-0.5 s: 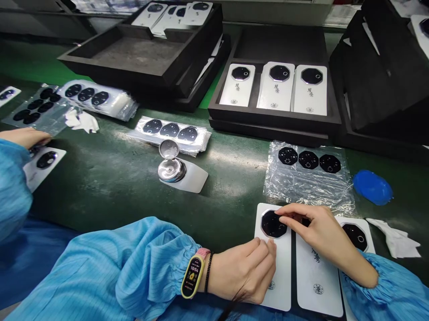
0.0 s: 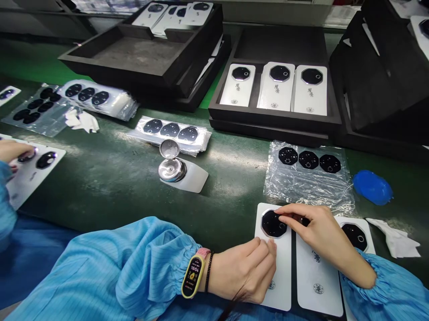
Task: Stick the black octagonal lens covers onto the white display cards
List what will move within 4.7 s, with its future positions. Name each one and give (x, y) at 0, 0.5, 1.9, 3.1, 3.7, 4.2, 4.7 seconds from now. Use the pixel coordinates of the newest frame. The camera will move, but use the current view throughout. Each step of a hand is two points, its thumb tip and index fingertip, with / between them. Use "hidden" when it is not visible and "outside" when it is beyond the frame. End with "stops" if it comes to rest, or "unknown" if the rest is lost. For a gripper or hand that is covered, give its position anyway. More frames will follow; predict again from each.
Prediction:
white display card: (273, 256) (273, 256) (273, 256) (319, 273) (329, 262) (324, 264) (325, 265)
black octagonal lens cover: (273, 224) (274, 223) (274, 223) (327, 239) (340, 227) (329, 228) (329, 228)
left hand: (273, 270)/(276, 251) (271, 267)/(275, 250) (274, 269)/(276, 253) (319, 240)/(301, 255) (362, 244)/(322, 252) (329, 248)/(315, 254) (334, 256)/(326, 256)
right hand: (281, 213)/(271, 215) (281, 208)/(271, 214) (300, 241)/(277, 236) (342, 216)/(331, 217) (348, 235)/(321, 228) (334, 235)/(308, 225) (336, 243)/(315, 232)

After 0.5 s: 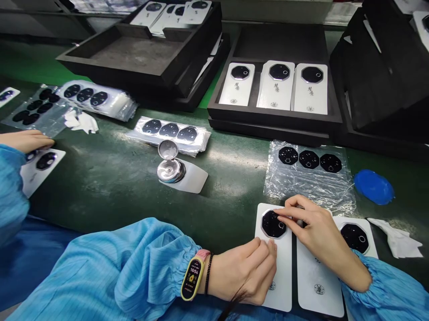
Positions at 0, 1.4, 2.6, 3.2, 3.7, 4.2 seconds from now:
white display card: (274, 256) (274, 256) (320, 275) (330, 263) (325, 264) (326, 266)
black octagonal lens cover: (274, 224) (274, 224) (328, 241) (341, 228) (330, 228) (330, 229)
left hand: (271, 268)/(275, 251) (274, 270)/(276, 254) (320, 241)/(302, 257) (364, 245)/(323, 254) (330, 249)/(316, 255) (335, 258)/(326, 257)
right hand: (281, 209)/(272, 215) (301, 242)/(277, 237) (344, 217)/(332, 218) (350, 237)/(321, 228) (335, 236)/(309, 225) (337, 244)/(316, 232)

